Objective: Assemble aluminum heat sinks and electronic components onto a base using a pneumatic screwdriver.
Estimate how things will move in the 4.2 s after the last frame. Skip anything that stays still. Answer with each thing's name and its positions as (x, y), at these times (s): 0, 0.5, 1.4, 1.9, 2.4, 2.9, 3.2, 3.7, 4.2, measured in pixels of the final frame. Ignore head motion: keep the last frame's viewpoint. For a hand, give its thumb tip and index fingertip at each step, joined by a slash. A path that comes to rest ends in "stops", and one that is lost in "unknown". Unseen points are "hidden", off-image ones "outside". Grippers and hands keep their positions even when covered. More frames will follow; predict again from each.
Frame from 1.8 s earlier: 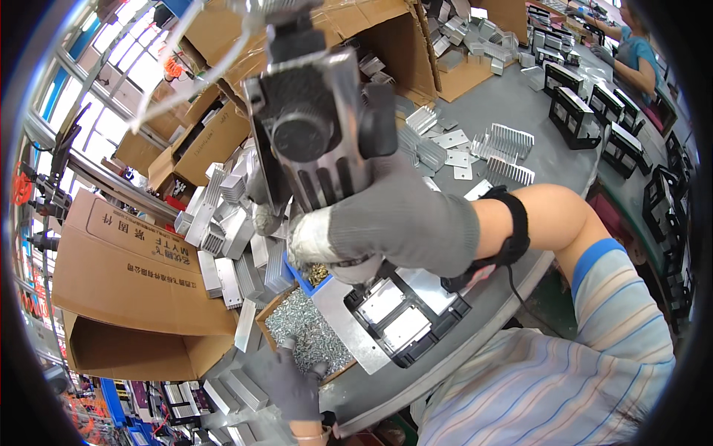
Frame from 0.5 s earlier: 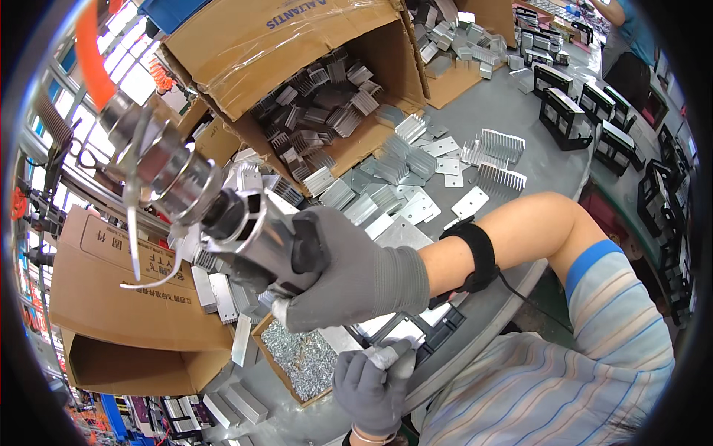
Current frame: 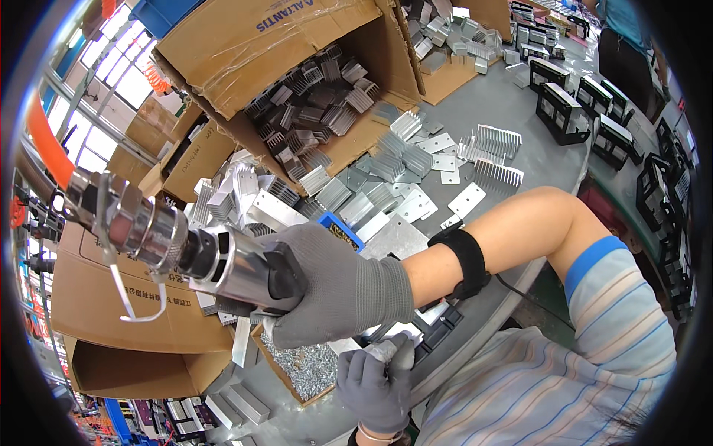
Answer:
pneumatic screwdriver: (243, 271) (284, 176) (363, 225) (364, 227) (369, 193) (351, 224) (336, 242) (331, 245) (372, 209)
black base with heat sinks: (418, 329) (405, 340) hidden hidden (426, 334) (424, 338) (413, 353) (423, 353) (410, 364)
left hand: (415, 343)/(395, 343) (296, 357)/(285, 359) (386, 376)/(334, 356) (389, 366)/(352, 352) (427, 387)/(322, 313) (419, 381)/(328, 310) (418, 383)/(332, 313) (418, 379)/(348, 313) (390, 373)/(312, 320)
right hand: (275, 322)/(270, 290) (290, 284)/(301, 250) (318, 390)/(266, 301) (350, 414)/(275, 365) (365, 301)/(336, 248) (359, 313)/(338, 271) (347, 322)/(345, 279) (343, 330)/(337, 286) (366, 321)/(332, 271)

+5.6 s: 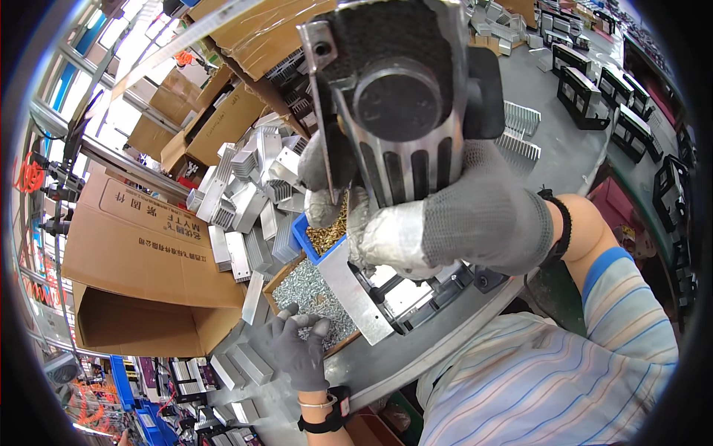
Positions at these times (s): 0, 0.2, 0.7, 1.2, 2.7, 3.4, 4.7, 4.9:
pneumatic screwdriver: (401, 111) (400, 104) (428, 142) (378, 160) (333, 268) (399, 29) stops
black base with heat sinks: (418, 295) (418, 295) hidden hidden hidden (407, 311) (453, 317) (448, 313)
long aluminum heat sink: hidden hidden hidden hidden hidden (292, 163) (272, 181) (305, 222)
left hand: (325, 325)/(312, 319) (346, 325)/(324, 325) (409, 337)/(363, 331) (414, 350)/(385, 324) (419, 327)/(390, 321) (367, 285)/(353, 265) (269, 186)/(235, 172) (236, 213)/(215, 210)
right hand: (355, 247)/(338, 174) (342, 267)/(321, 170) (413, 307)/(327, 164) (400, 320)/(288, 159) (353, 342)/(318, 281) (421, 312)/(362, 239) (456, 312)/(427, 276) (460, 304)/(439, 266)

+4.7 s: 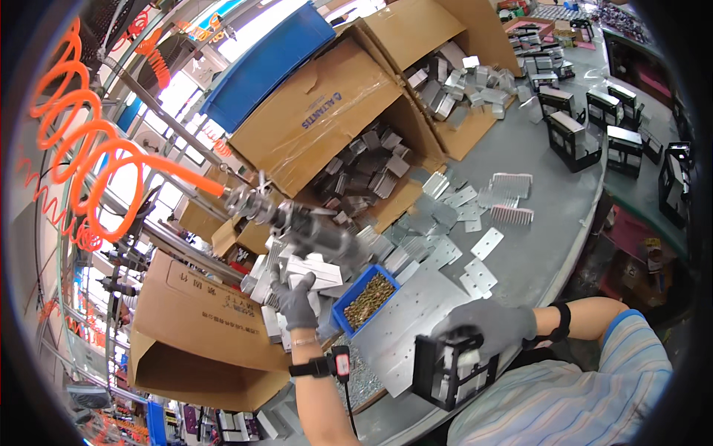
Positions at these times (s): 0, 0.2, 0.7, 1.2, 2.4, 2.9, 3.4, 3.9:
pneumatic screwdriver: (317, 235) (317, 235) (317, 235) (317, 235) (341, 206) (356, 207) (347, 206) (345, 223)
black base with heat sinks: (455, 368) (451, 365) (441, 355) (438, 358) (428, 364) stops
long aluminum heat sink: (315, 271) (343, 302) (369, 282) (369, 282) (369, 282) (369, 282) (369, 282) hidden
left hand: (313, 274)/(285, 263) (287, 296)/(269, 292) (434, 321)/(441, 300) (421, 374)/(401, 347) (362, 312)/(352, 308) (374, 329)/(370, 322) (366, 331)/(363, 326) (386, 357)/(369, 352)
right hand: (461, 365)/(436, 338) (466, 358)/(446, 330) (473, 360)/(463, 325) (393, 279)/(374, 232) (338, 249)/(338, 230) (355, 253)/(346, 223) (349, 254)/(345, 238) (332, 299)/(323, 276)

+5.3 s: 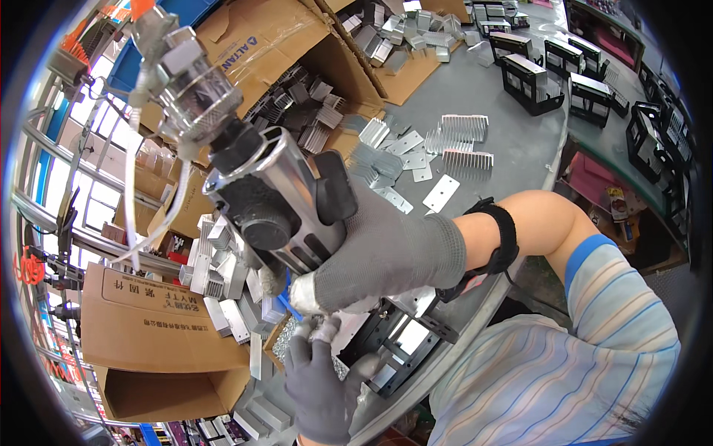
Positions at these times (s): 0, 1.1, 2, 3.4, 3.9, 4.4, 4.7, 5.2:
pneumatic screwdriver: (278, 206) (270, 269) (234, 245) (219, 335) (209, 341) (224, 236) (242, 172) (242, 172)
black base with heat sinks: (399, 343) (398, 358) (364, 387) (392, 379) (393, 365) (480, 274) (613, 55) (612, 75)
left hand: (377, 358)/(334, 332) (371, 370)/(353, 345) (309, 348)/(299, 341) (401, 401)/(346, 362) (405, 393)/(348, 353) unknown
right hand: (286, 304)/(282, 278) (295, 343)/(276, 289) (243, 363)/(230, 327) (249, 387)/(231, 361) (248, 382)/(235, 352) (482, 267)/(476, 228) (602, 59)/(610, 64) (400, 146)/(374, 122)

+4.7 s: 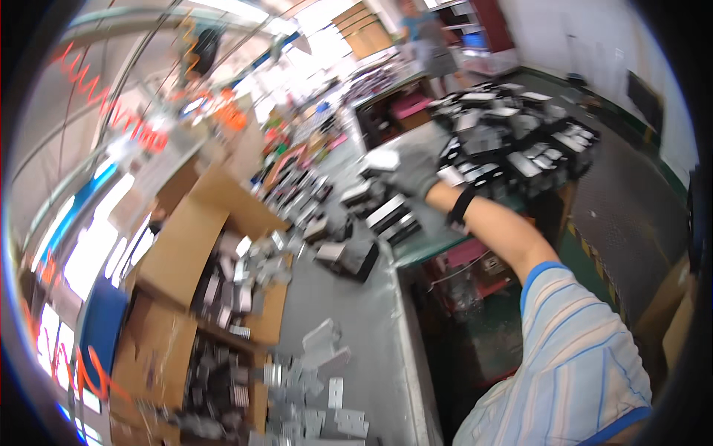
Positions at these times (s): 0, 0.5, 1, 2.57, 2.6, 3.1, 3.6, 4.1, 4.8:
black base with heat sinks: (382, 167) (392, 187) (402, 207) hidden hidden hidden hidden hidden hidden
small aluminum heat sink: (249, 408) (249, 408) hidden outside outside outside outside outside outside
right hand: (377, 183)/(390, 170) (288, 378)/(262, 370) (283, 401)/(263, 387) outside outside outside outside outside outside

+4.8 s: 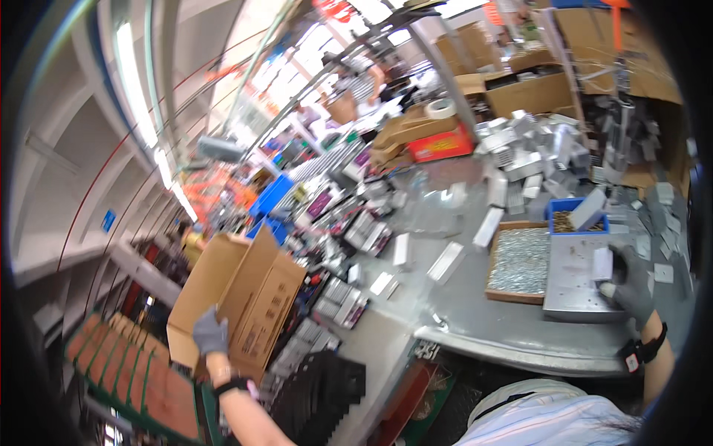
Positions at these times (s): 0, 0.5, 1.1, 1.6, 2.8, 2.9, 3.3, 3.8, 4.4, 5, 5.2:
large empty cardboard box: (239, 303) (276, 241) (276, 241) hidden hidden hidden hidden hidden hidden hidden hidden
pile of aluminum heat sinks: (533, 154) (533, 154) (533, 154) (533, 154) (533, 154) (533, 154) (516, 186) (514, 198) (504, 196) (515, 177) (515, 177)
open carton of heat sinks: (526, 91) (526, 91) (526, 91) (526, 91) (526, 91) (526, 91) (526, 91) (526, 91) (526, 91) (507, 96) (515, 98)
left hand: (218, 325)/(205, 312) (415, 245)/(412, 210) (519, 272)/(510, 247) (520, 280)/(514, 255) (489, 184)/(477, 163) (477, 152)/(465, 140) (491, 137)/(479, 138) (496, 175)/(490, 171) (480, 179)/(476, 173) (498, 115)/(492, 105) (501, 113)/(497, 104)
right hand: (603, 291)/(609, 246) (588, 292)/(595, 246) (587, 278)/(597, 243) (587, 283)/(594, 252) (504, 141)/(509, 128) (515, 131)/(519, 124) (527, 130)/(537, 128) (539, 150)/(540, 152) (509, 136)/(504, 132) (518, 99)/(521, 96) (538, 99)/(537, 96)

